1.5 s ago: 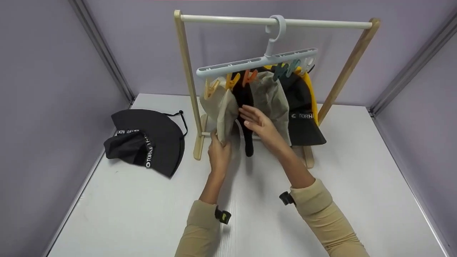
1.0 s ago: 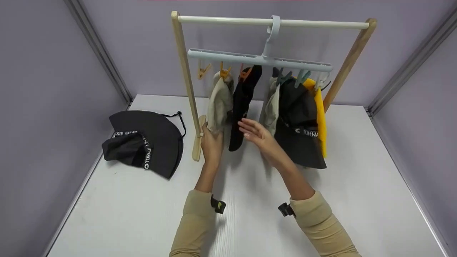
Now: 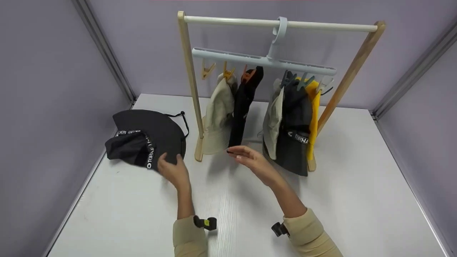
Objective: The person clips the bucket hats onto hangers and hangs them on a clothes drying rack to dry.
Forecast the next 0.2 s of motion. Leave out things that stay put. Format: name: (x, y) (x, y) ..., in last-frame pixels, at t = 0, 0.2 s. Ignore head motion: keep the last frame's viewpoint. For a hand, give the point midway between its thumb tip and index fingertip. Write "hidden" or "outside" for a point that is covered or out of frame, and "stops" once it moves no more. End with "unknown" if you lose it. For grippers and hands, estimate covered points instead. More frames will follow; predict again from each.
left hand: (171, 154) (156, 166)

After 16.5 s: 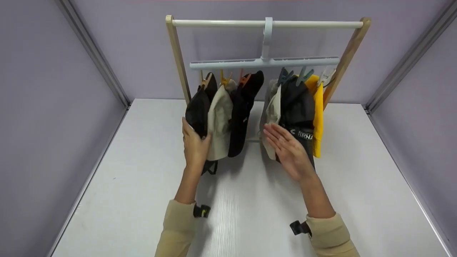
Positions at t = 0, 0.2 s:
left hand: (195, 124) (196, 150)
right hand: (275, 132) (295, 143)

